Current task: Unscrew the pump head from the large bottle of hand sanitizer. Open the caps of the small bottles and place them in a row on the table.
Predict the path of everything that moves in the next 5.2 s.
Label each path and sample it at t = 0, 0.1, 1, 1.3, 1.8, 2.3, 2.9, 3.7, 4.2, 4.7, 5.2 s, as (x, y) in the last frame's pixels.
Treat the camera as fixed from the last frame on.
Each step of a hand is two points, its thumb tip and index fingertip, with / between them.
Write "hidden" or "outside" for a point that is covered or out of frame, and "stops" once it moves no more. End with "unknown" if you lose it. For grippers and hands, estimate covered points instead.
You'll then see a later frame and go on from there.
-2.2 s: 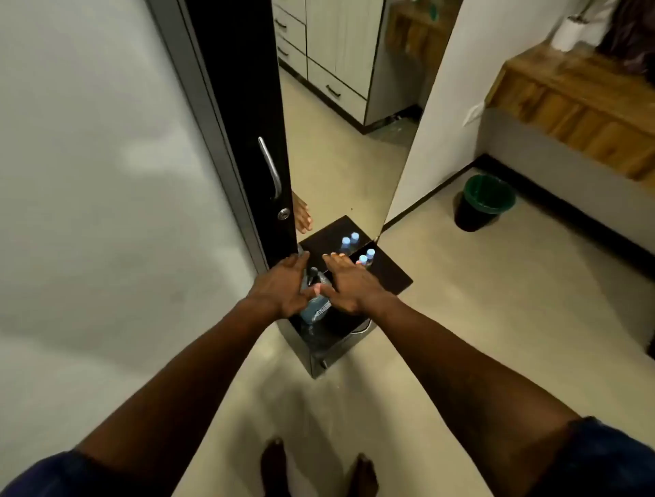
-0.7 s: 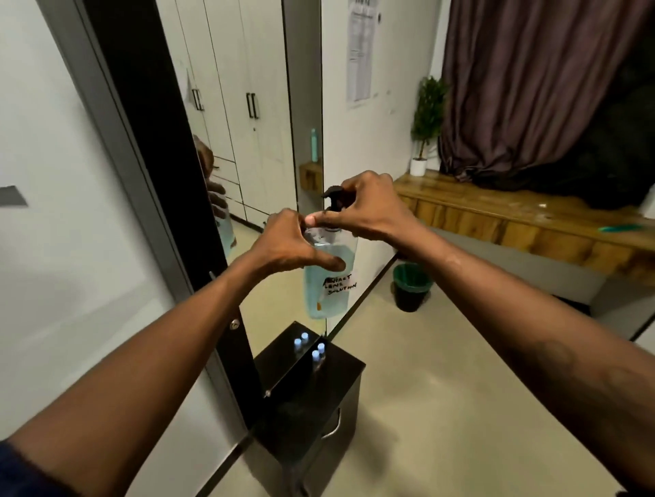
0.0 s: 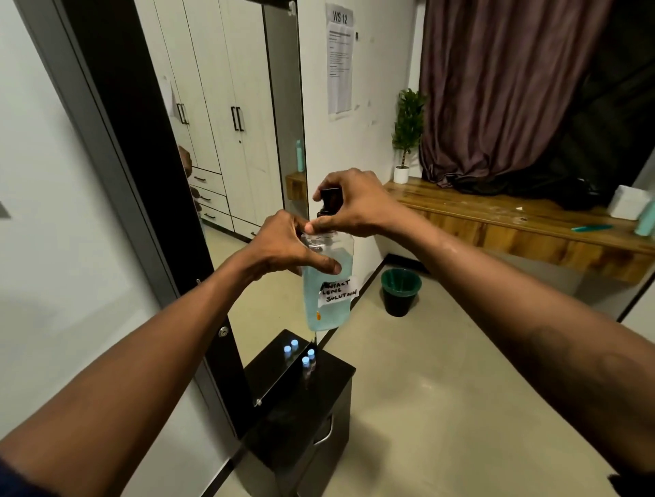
large clear bottle of blue liquid: (327, 284) (326, 283) (310, 280) (299, 288) (287, 294) (280, 321) (270, 374) (264, 403) stops
black pump head with tube: (331, 202) (330, 201) (311, 206) (295, 202) (289, 193) (313, 158) (305, 394) (285, 437) stops
small blue cap: (306, 361) (306, 361) (306, 361) (306, 361) (306, 361) (306, 361) (306, 361) (306, 361) (306, 361) (306, 361) (304, 340)
left hand: (334, 267)/(325, 248) (332, 267)/(325, 248) (315, 266)/(307, 247) (307, 278)/(298, 258) (296, 286)/(286, 263) (293, 318)/(275, 292) (282, 375)/(264, 356) (273, 411)/(258, 388) (277, 410)/(258, 387) (267, 369)/(252, 363) (277, 364)/(269, 357)
right hand: (308, 230)/(317, 193) (321, 231)/(313, 175) (295, 234)/(301, 169) (289, 228)/(290, 186) (279, 213)/(285, 166) (304, 163)/(322, 129) (317, 419)/(297, 405) (279, 442)/(277, 441) (273, 437)/(277, 448) (307, 391)/(300, 384) (307, 358)/(297, 351)

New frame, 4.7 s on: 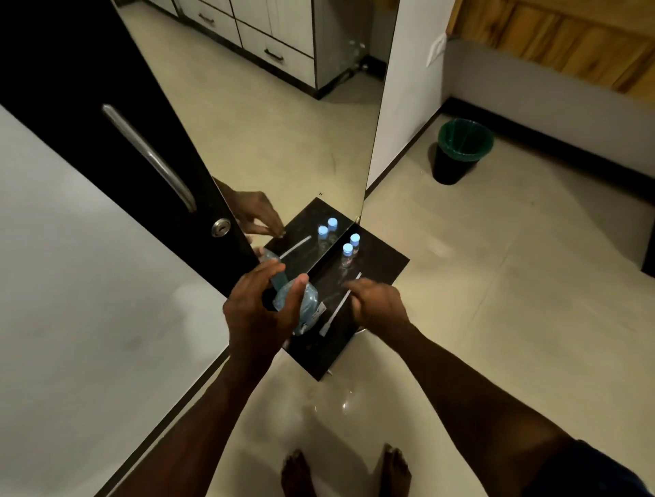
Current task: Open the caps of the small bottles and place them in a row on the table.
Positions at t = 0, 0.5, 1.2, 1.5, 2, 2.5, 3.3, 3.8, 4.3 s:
small clear bottle: (346, 260) (345, 257) (380, 217) (480, 245) (458, 334) (400, 325) (345, 269) hidden hidden
small blue cap: (348, 249) (358, 234) (400, 176) (526, 177) (511, 283) (582, 191) (367, 274) (341, 273) (341, 275)
left hand: (301, 280)/(276, 267) (315, 266)/(302, 255) (413, 219)/(398, 197) (527, 252)/(501, 208) (524, 339)/(497, 273) (414, 321)/(407, 268) (345, 274)/(341, 273) (338, 266)/(332, 264) (335, 270)/(332, 265)
right hand: (352, 294)/(342, 282) (351, 247)/(337, 235) (387, 172)/(389, 180) (511, 176)/(505, 176) (524, 277)/(510, 273) (567, 228)/(578, 126) (368, 280)/(364, 275) (339, 273)/(335, 269) (341, 271)/(339, 270)

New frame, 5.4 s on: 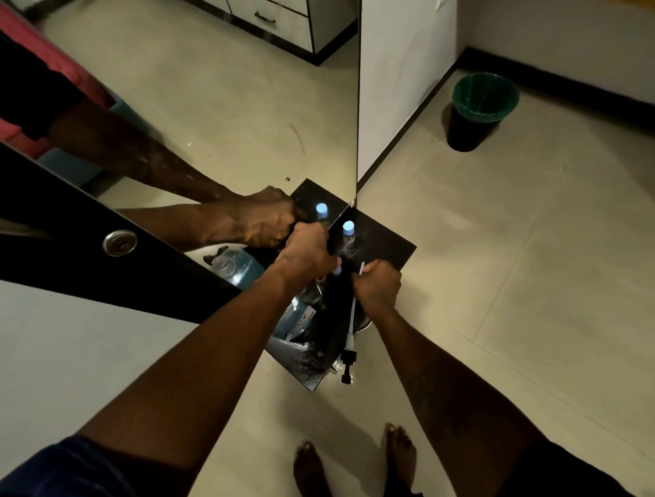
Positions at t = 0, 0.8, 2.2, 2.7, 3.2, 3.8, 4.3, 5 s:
black pump head with tube: (349, 355) (313, 330) stops
small clear bottle: (348, 242) (348, 242) (379, 158) hidden hidden hidden (331, 201) hidden
small blue cap: (349, 227) (349, 227) (408, 97) hidden hidden hidden (396, 133) (370, 234)
left hand: (338, 259)/(328, 245) (324, 250)/(326, 241) (420, 166)/(397, 127) unknown
right hand: (344, 272)/(359, 277) (348, 265)/(358, 273) (380, 107)/(396, 108) unknown

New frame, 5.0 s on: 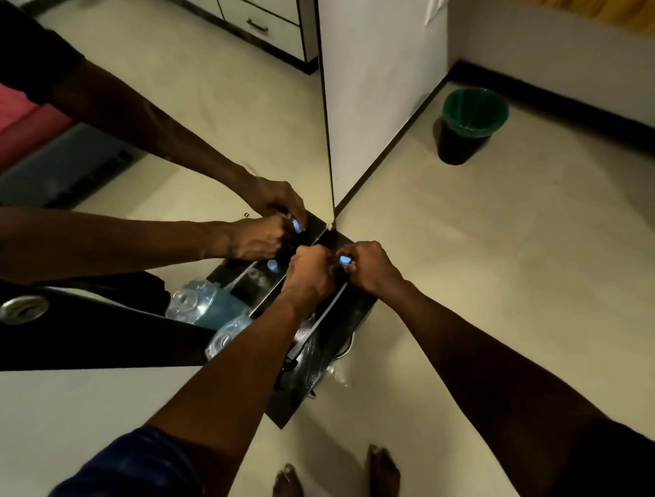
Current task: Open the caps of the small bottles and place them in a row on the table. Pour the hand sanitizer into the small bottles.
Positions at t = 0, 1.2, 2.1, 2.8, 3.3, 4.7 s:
large clear bottle of blue liquid: (231, 336) (231, 336) (240, 349) outside hidden hidden
small clear bottle: (291, 319) (291, 319) (291, 319) hidden hidden outside
left hand: (335, 273)/(331, 271) (230, 366)/(212, 342) (257, 365)/(212, 340) unknown
right hand: (346, 269)/(339, 264) (317, 327)/(301, 308) (278, 358)/(276, 354) outside/(8, 482) unknown

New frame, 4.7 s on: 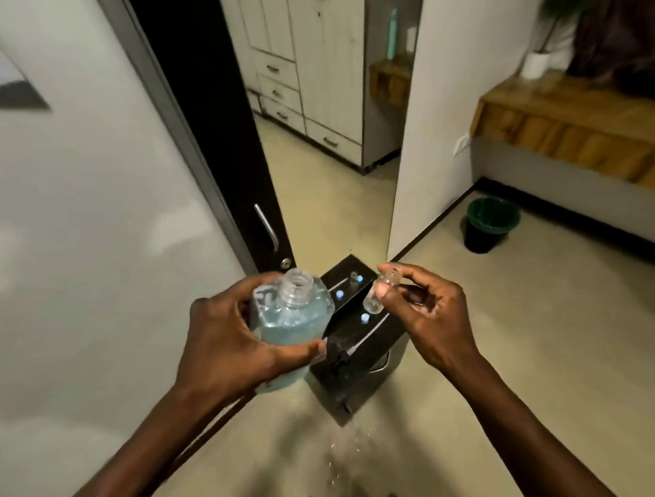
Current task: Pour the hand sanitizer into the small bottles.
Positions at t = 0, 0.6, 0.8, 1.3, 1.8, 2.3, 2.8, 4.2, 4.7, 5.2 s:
large clear bottle of blue liquid: (290, 328) (405, 227) (419, 227) (408, 232) (404, 234) (397, 232) (392, 227) (394, 233) (394, 236) (394, 240)
small clear bottle: (381, 292) (493, 251) (500, 253) (490, 267) (484, 273) (475, 273) (474, 274) (472, 281) (472, 285) (466, 289)
left hand: (327, 361)/(293, 282) (417, 294)/(425, 177) (423, 292)/(435, 177) (406, 297)/(432, 181) (384, 284)/(429, 178) (377, 275)/(425, 171) (356, 261)/(414, 166) (357, 257)/(420, 169) (353, 259)/(415, 175) (358, 265)/(419, 179)
right hand: (378, 290)/(379, 268) (483, 262)/(504, 212) (489, 265)/(512, 212) (478, 280)/(505, 229) (473, 287)/(499, 236) (465, 288)/(488, 240) (461, 292)/(481, 244) (461, 299)/(479, 248) (462, 303)/(479, 250) (456, 304)/(469, 257)

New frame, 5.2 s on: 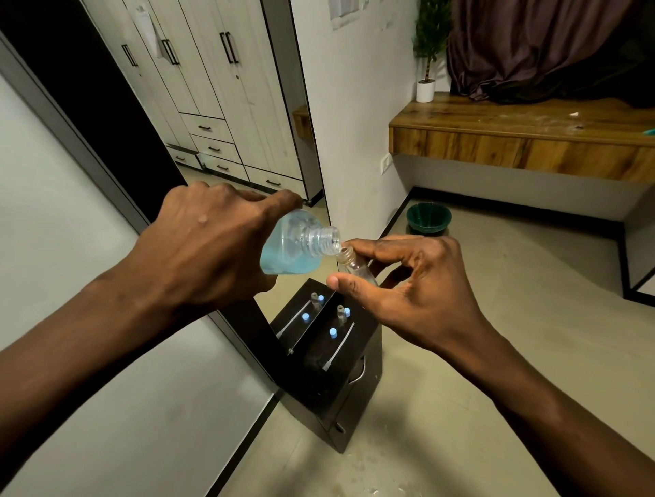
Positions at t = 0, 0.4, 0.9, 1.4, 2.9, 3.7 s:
large clear bottle of blue liquid: (291, 244) (287, 243) (287, 243) (285, 244) (267, 268) hidden
small clear bottle: (354, 267) (351, 268) (348, 267) (346, 266) (332, 273) hidden
left hand: (273, 269)/(297, 200) (273, 267)/(297, 199) (266, 266)/(290, 198) (270, 265)/(292, 196) (292, 300)/(267, 234) unknown
right hand: (338, 274)/(342, 243) (334, 276)/(339, 244) (332, 274)/(337, 243) (331, 275)/(334, 244) (320, 278)/(323, 247) unknown

